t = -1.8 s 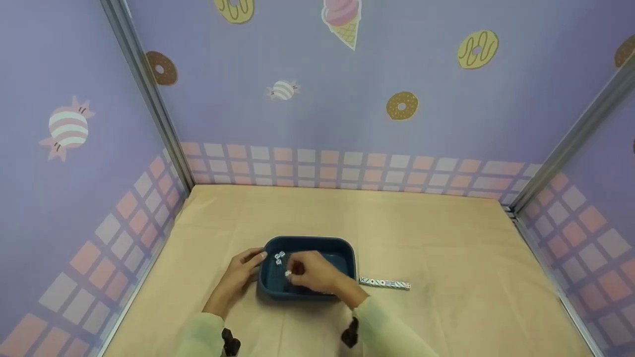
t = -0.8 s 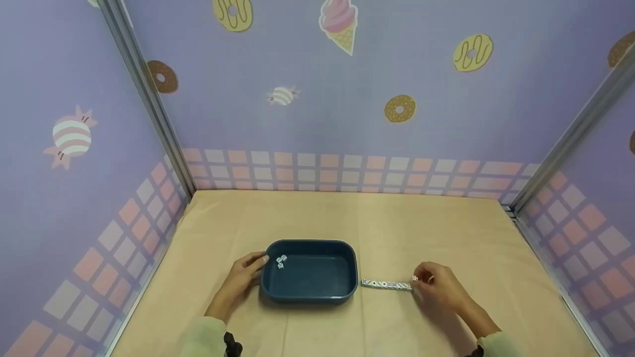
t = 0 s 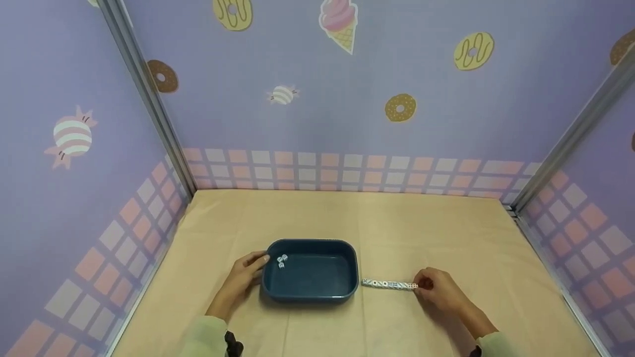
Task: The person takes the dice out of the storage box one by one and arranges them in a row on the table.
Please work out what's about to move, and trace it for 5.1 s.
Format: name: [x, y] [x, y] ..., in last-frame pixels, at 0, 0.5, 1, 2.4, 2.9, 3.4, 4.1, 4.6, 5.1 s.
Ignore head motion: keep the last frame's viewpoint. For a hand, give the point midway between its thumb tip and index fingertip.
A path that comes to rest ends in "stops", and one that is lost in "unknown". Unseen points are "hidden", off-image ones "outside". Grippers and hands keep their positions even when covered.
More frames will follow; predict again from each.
small white die: [281, 265] [281, 265] [281, 265] [281, 265] [281, 265] [283, 269] [313, 263] [381, 259] [422, 281]
right hand: [410, 283] [410, 283] [407, 275] [282, 253] [278, 261] [279, 264] [309, 261] [376, 256] [418, 277]

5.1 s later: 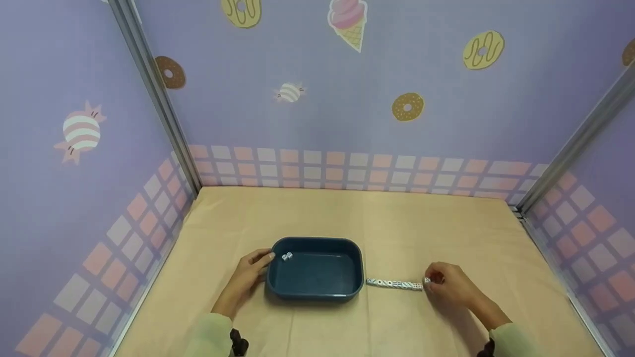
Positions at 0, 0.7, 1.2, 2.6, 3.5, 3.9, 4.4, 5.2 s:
small white die: [290, 255] [290, 255] [290, 255] [290, 255] [289, 256] [292, 263] [295, 262] [398, 254]
right hand: [422, 277] [420, 284] [419, 284] [296, 245] [285, 250] [290, 258] [292, 258] [394, 253]

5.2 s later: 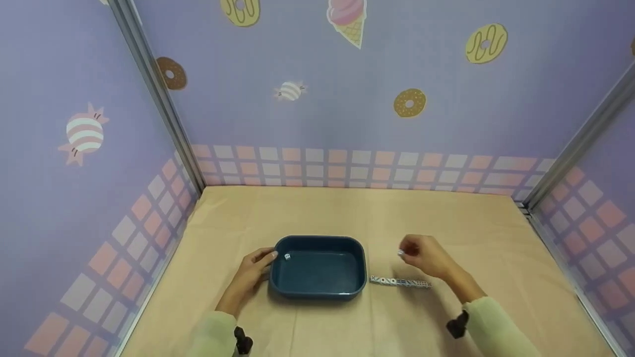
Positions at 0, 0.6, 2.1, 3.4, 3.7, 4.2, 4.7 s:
small white die: [401, 252] [435, 279] hidden [434, 285] stops
small white die: [288, 256] [288, 256] [288, 256] [288, 256] [287, 257] [294, 267] [363, 262]
right hand: [396, 251] [431, 276] [388, 254] [282, 254] [282, 257] [290, 263] [359, 259]

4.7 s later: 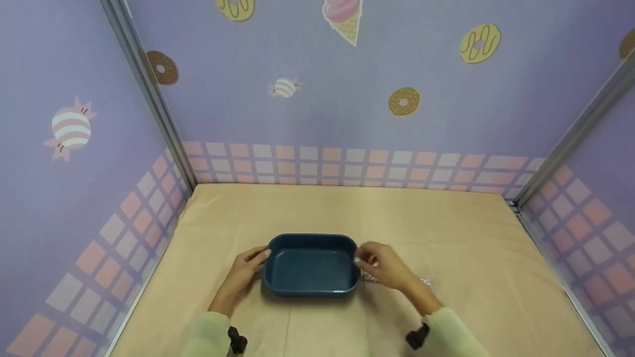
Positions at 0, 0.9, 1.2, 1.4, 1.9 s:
small white die: [357, 260] [434, 282] stops
right hand: [353, 257] [430, 279] stops

